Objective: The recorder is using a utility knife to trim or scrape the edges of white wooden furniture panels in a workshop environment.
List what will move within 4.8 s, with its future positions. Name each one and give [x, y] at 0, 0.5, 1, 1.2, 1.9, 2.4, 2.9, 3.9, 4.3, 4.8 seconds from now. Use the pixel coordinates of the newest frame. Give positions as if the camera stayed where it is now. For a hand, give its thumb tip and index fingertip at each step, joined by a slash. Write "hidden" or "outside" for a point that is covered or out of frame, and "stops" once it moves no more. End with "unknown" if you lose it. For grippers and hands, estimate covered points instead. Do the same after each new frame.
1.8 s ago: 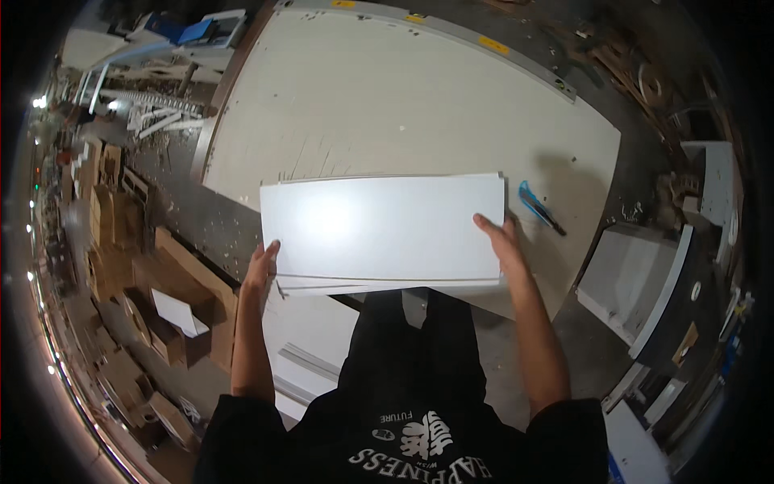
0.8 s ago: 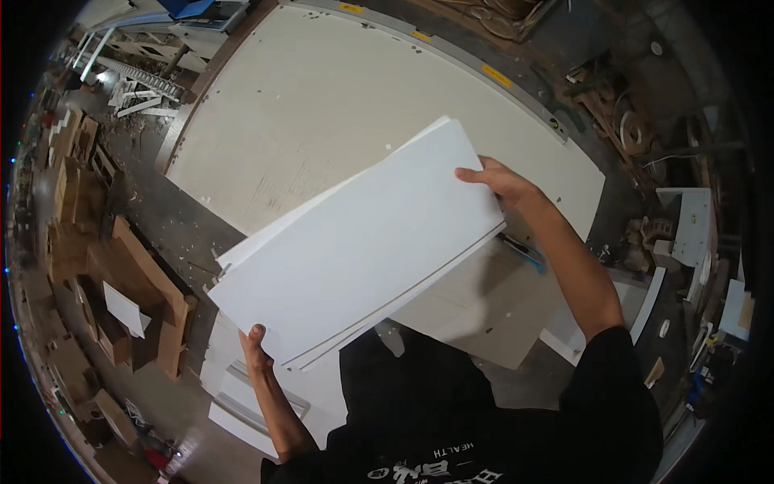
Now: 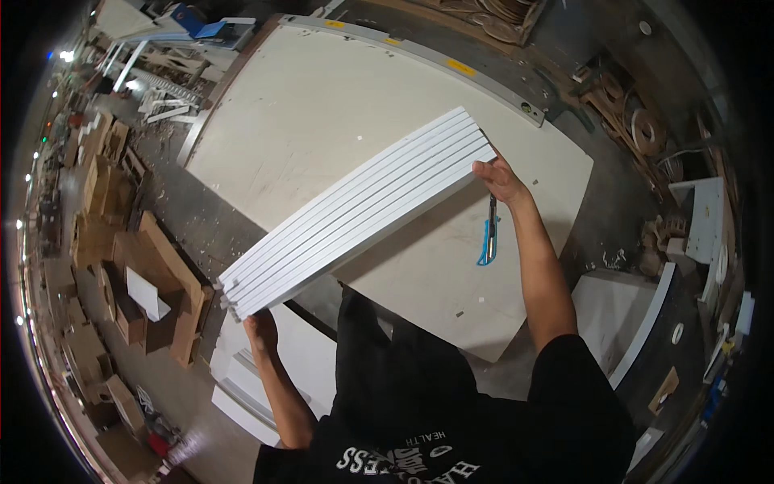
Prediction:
stack of white panels: [357, 212] [345, 216] [345, 217] [336, 226] [338, 226] [330, 231] [311, 236] stops
blue utility knife: [489, 234] [489, 234] [489, 234] [489, 234] [489, 234] [481, 253] [474, 270] [227, 279] [217, 274] [231, 314]
left hand: [245, 320]/[246, 287] [260, 311]/[247, 277] [286, 304]/[240, 267] [287, 305]/[243, 263] [366, 306]/[362, 310] [486, 253]/[484, 247] [478, 279]/[478, 256] [223, 281]/[241, 265] [230, 282]/[236, 284] [237, 317]/[246, 302]
right hand: [472, 165]/[461, 133] [469, 153]/[465, 111] [479, 141]/[478, 108] [465, 149]/[486, 92] [294, 294]/[274, 232] [296, 279]/[278, 222] [306, 280]/[269, 231] [314, 275]/[281, 225] [307, 282]/[281, 229] [322, 267]/[283, 220]

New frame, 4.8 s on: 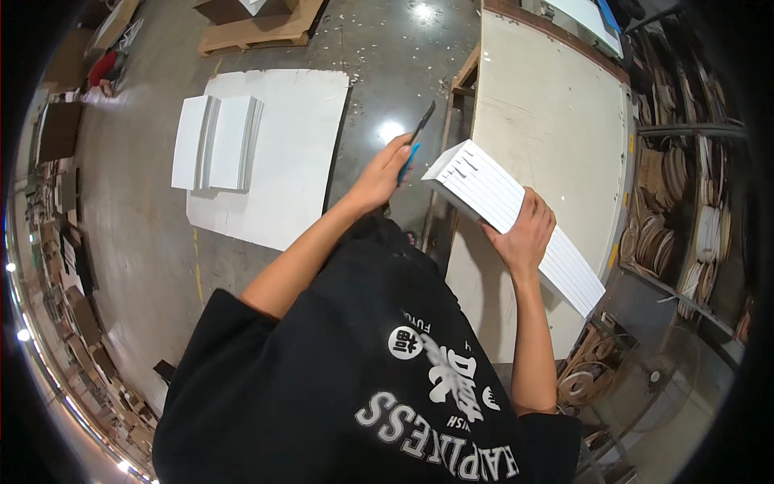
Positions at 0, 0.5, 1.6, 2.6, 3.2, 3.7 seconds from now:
blue utility knife: [414, 145] [425, 187] [429, 86] [422, 164] [380, 161] [485, 134]
left hand: [409, 151]/[418, 148] [416, 202]/[432, 171] [428, 95]/[427, 79] [397, 163]/[442, 180] [396, 192]/[431, 213] [480, 137]/[501, 126]

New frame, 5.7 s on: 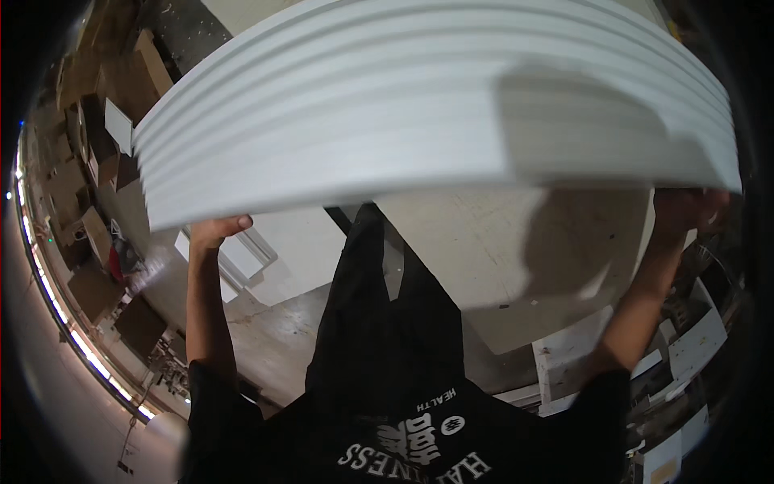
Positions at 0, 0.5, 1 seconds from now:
stack of white panels: [429, 109] [430, 249] [447, 212]
left hand: [251, 210]/[243, 195] [235, 213]/[269, 223] [226, 135]/[254, 159]
right hand: [685, 170]/[703, 152] [645, 209]/[609, 219] [646, 189]/[627, 193]

